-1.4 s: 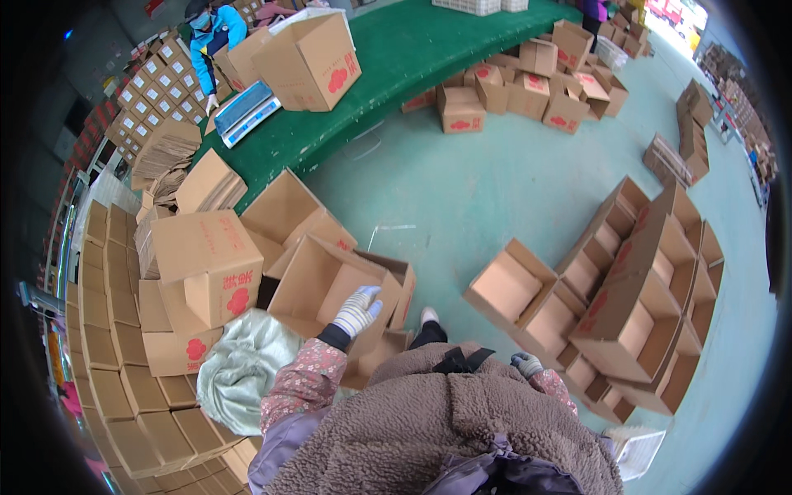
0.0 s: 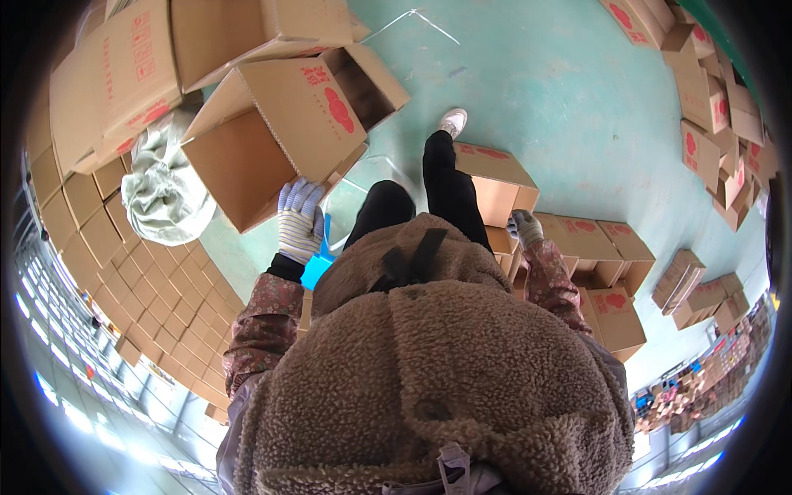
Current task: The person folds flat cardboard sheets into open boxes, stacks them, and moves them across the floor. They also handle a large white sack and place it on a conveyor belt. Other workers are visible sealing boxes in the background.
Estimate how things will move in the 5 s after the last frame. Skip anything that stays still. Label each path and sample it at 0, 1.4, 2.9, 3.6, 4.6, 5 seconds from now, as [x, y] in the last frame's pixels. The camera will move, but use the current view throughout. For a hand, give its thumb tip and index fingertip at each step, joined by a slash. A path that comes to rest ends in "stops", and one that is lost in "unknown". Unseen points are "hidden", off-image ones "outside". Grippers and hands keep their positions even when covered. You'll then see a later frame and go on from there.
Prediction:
open cardboard box with red print: [272, 139] [281, 117] stops
white plastic packing strap: [371, 173] [371, 173] [355, 173] [293, 259] [186, 375] [195, 282]
left hand: [317, 209]/[323, 187] [363, 258]/[363, 250] [379, 267]/[373, 262] [299, 281]/[303, 274] [176, 359]/[175, 354] [187, 268]/[195, 272]
right hand: [513, 212]/[511, 211] [460, 173]/[459, 167] [383, 188]/[386, 185] [312, 276]/[315, 272] [242, 259]/[244, 254] [299, 209]/[303, 204]

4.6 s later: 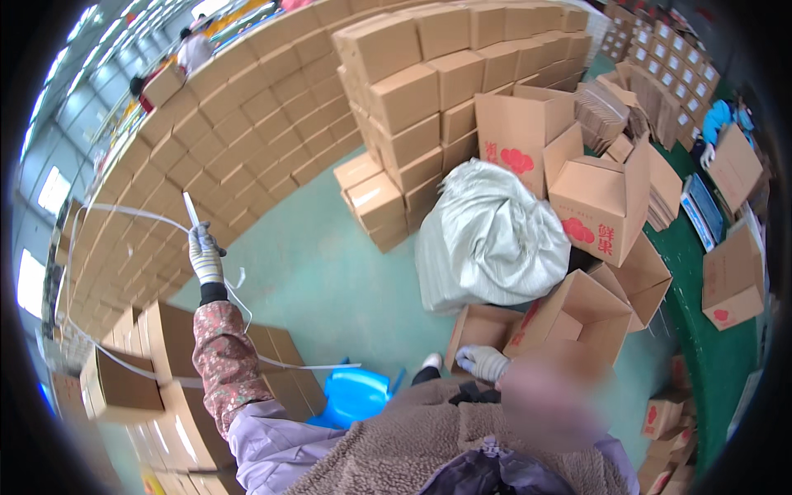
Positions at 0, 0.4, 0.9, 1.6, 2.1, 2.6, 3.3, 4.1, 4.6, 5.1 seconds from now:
white plastic packing strap: [155, 229] [277, 235] hidden hidden hidden outside outside outside hidden hidden
left hand: [202, 229]/[207, 225] [310, 230]/[306, 242] [587, 286]/[587, 281] [649, 344]/[647, 343] [665, 382]/[661, 378] [664, 421]/[660, 414] [620, 489]/[616, 487] [632, 457]/[625, 458] outside [640, 488]/[639, 486]
right hand: [460, 362]/[459, 359] [532, 392]/[531, 391] [510, 494]/outside [521, 481]/[517, 478] outside [537, 480]/[535, 476] [541, 465]/[538, 461] [520, 494]/[518, 489] outside outside

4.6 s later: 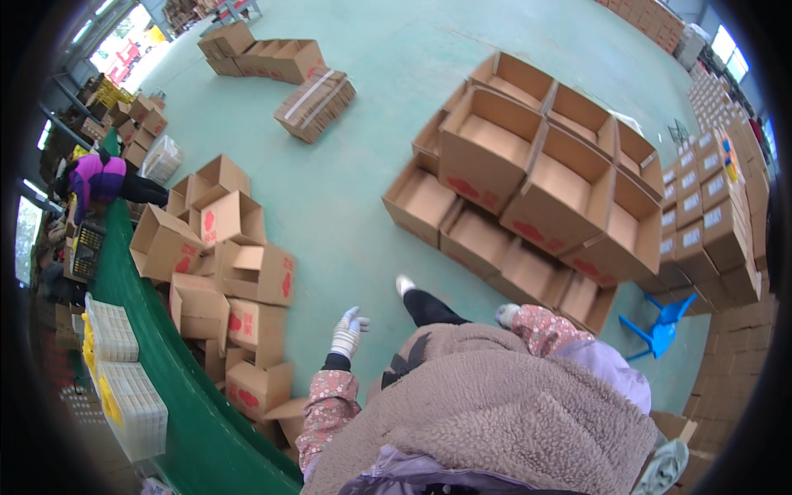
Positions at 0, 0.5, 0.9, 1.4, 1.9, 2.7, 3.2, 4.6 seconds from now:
left hand: [357, 320]/[358, 310] [304, 314]/[304, 315] [270, 238]/[267, 241] [297, 142]/[300, 144] [290, 120]/[289, 126] [335, 49]/[334, 54] [352, 12]/[351, 16] outside
right hand: [495, 320]/[497, 321] [424, 217]/[427, 220] [386, 189]/[390, 193] [409, 156]/[412, 160] [395, 84]/[397, 88] [423, 30]/[425, 34] [409, 8]/[411, 11] outside

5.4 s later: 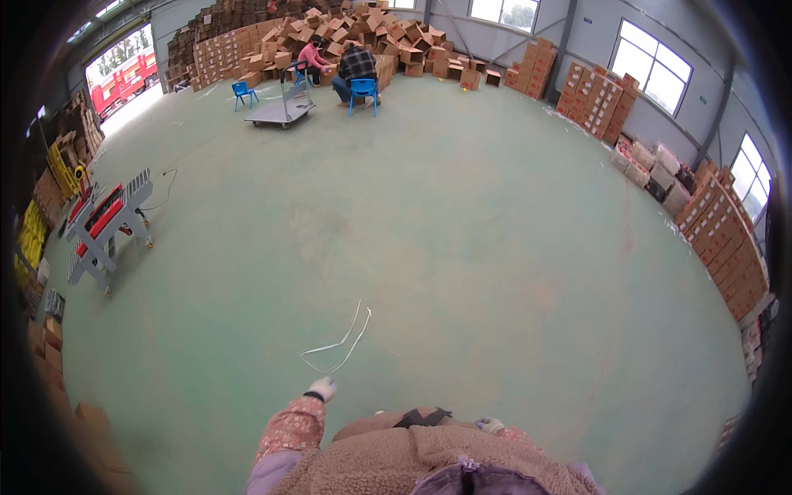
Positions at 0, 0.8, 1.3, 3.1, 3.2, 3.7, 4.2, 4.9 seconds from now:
left hand: [335, 385]/[333, 382] [329, 313]/[324, 320] [441, 141]/[438, 145] [419, 117]/[418, 120] [414, 127]/[412, 132] [431, 86]/[429, 88] [428, 89]/[425, 92] [436, 70]/[436, 72]
right hand: [473, 425]/[474, 424] [485, 294]/[484, 299] [494, 249]/[493, 254] [483, 125]/[482, 127] [479, 121]/[479, 124] [468, 108]/[468, 112] [477, 100]/[477, 102] [469, 84]/[469, 86]

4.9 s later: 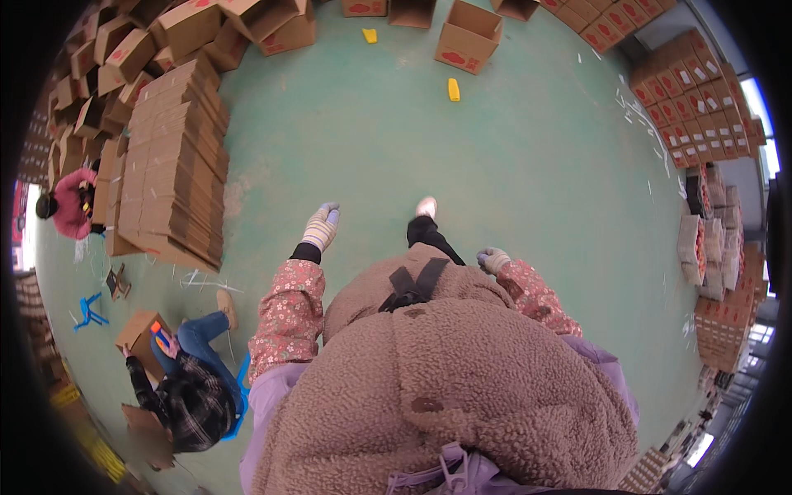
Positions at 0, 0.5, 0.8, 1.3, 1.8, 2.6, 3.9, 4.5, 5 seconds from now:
open cardboard box with red print: [468, 37] [468, 37] [468, 37] [468, 37] [468, 37] [371, 51] [349, 45] [347, 85] [339, 89]
open cardboard box with red print: [412, 11] [412, 11] [412, 11] [412, 11] [412, 11] [412, 11] [412, 11] outside [387, 2]
left hand: [335, 214]/[336, 209] [314, 206]/[313, 211] [333, 171]/[331, 176] [345, 118]/[344, 125] [430, 117]/[427, 128] [377, 15]/[365, 23] [357, 51]/[349, 56] [382, 67]/[375, 73] [372, 63]/[363, 70]
right hand: [478, 255]/[477, 259] [491, 166]/[492, 170] [466, 110]/[466, 116] [454, 58]/[453, 68] [476, 58]/[469, 66] [413, 38]/[415, 43] [413, 10]/[414, 16] outside [400, 5]/[403, 7]

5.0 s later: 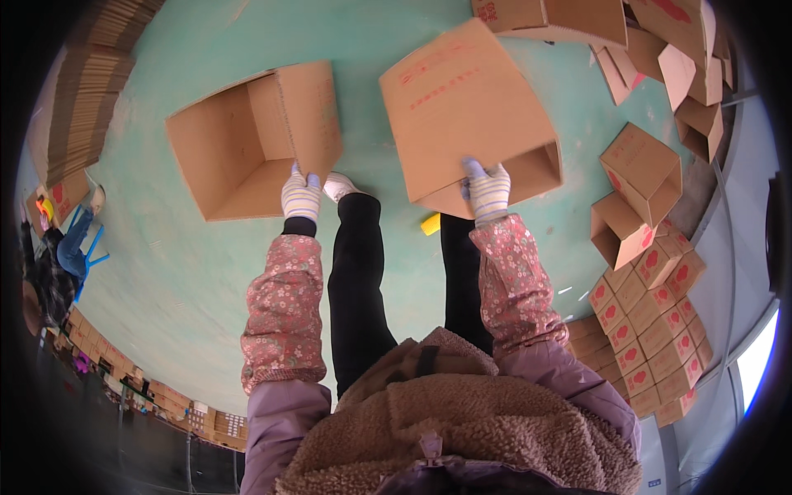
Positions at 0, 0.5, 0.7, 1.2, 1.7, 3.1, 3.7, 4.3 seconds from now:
open cardboard box with red print: [256, 142] [269, 153] [260, 153] [270, 164] [277, 182] [225, 216] [161, 358] [258, 399]
open cardboard box with red print: [470, 118] [413, 111] [407, 118] [412, 163] [392, 193] [364, 196] [249, 272] [268, 262]
open cardboard box with red print: [551, 19] [551, 19] [551, 19] outside [373, 23] [271, 79] [106, 228] [148, 294]
left hand: [311, 172]/[299, 159] [353, 158]/[340, 141] [341, 146]/[325, 138] [339, 185]/[325, 175] [340, 194]/[326, 184] [271, 169]/[263, 156] [168, 296]/[154, 289] [224, 348]/[213, 347]
right hand: [467, 157]/[469, 160] [340, 138]/[347, 132] [423, 89]/[431, 71] [502, 29]/[515, 28] [328, 104]/[335, 92] [441, 146]/[437, 139] outside unknown

